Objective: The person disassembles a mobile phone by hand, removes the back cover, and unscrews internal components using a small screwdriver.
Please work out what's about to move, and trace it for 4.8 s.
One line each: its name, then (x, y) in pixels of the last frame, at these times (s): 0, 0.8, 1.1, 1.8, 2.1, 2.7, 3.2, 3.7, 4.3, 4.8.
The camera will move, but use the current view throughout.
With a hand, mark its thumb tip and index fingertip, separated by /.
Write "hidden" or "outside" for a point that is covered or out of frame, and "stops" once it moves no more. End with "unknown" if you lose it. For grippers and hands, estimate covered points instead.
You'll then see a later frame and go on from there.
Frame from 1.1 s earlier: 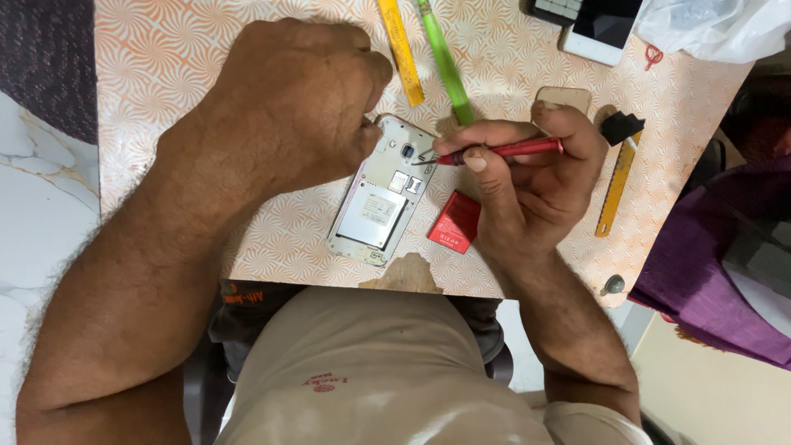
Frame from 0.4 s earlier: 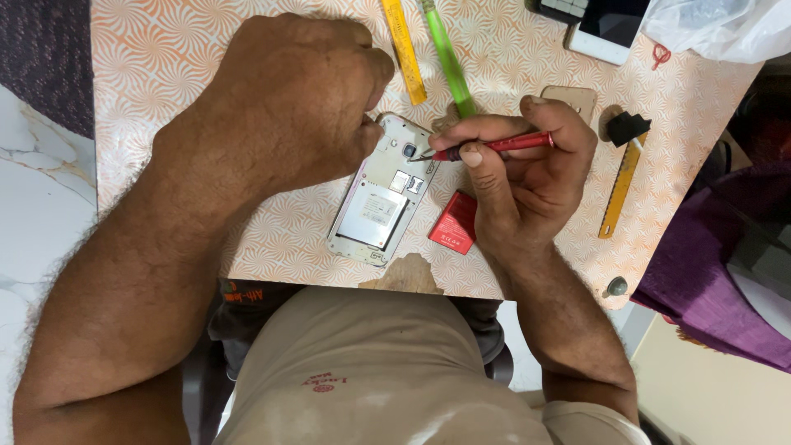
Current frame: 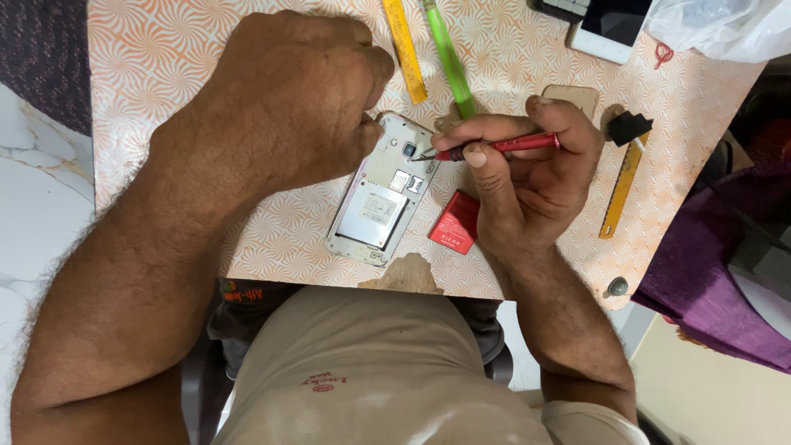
red precision screwdriver: (496, 147) (487, 157) (484, 158) (485, 159) (481, 162) (481, 162) (479, 154) (493, 152) (481, 162) (478, 160)
left hand: (370, 129)/(356, 94) (373, 129)/(357, 95) (372, 130)/(361, 91) (371, 132)/(359, 96) (372, 131)/(361, 95) (406, 159)/(397, 117) (396, 150)/(385, 120) (395, 148)/(375, 129) (381, 139)/(376, 128) (384, 142)/(376, 129)
right hand: (479, 151)/(536, 104) (468, 156)/(518, 121) (464, 157)/(513, 123) (467, 160)/(516, 126) (462, 164)/(512, 129) (462, 164)/(512, 130) (461, 154)/(513, 121) (476, 152)/(532, 115) (462, 164)/(511, 129) (458, 163)/(508, 127)

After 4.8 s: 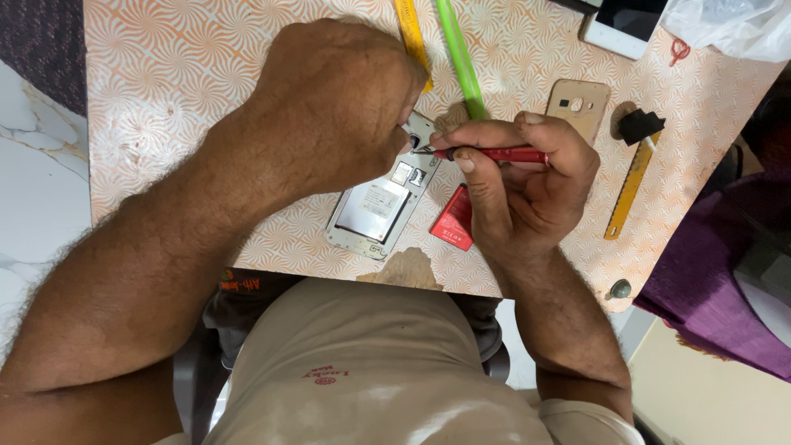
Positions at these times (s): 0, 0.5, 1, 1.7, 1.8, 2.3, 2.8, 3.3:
red precision screwdriver: (489, 155) (488, 159) (486, 160) (485, 162) (480, 163) (460, 163) (460, 173) (472, 167)
left hand: (392, 132)/(384, 119) (392, 132)/(385, 119) (388, 132)/(385, 118) (391, 124)/(392, 116) (378, 132)/(386, 113) (369, 120)/(397, 94) (371, 115)/(392, 97) (370, 126)/(385, 89)
right hand: (468, 157)/(523, 121) (468, 159)/(525, 124) (467, 159)/(521, 129) (466, 161)/(518, 132) (463, 164)/(506, 134) (466, 165)/(473, 134) (445, 170)/(472, 142) (462, 166)/(487, 128)

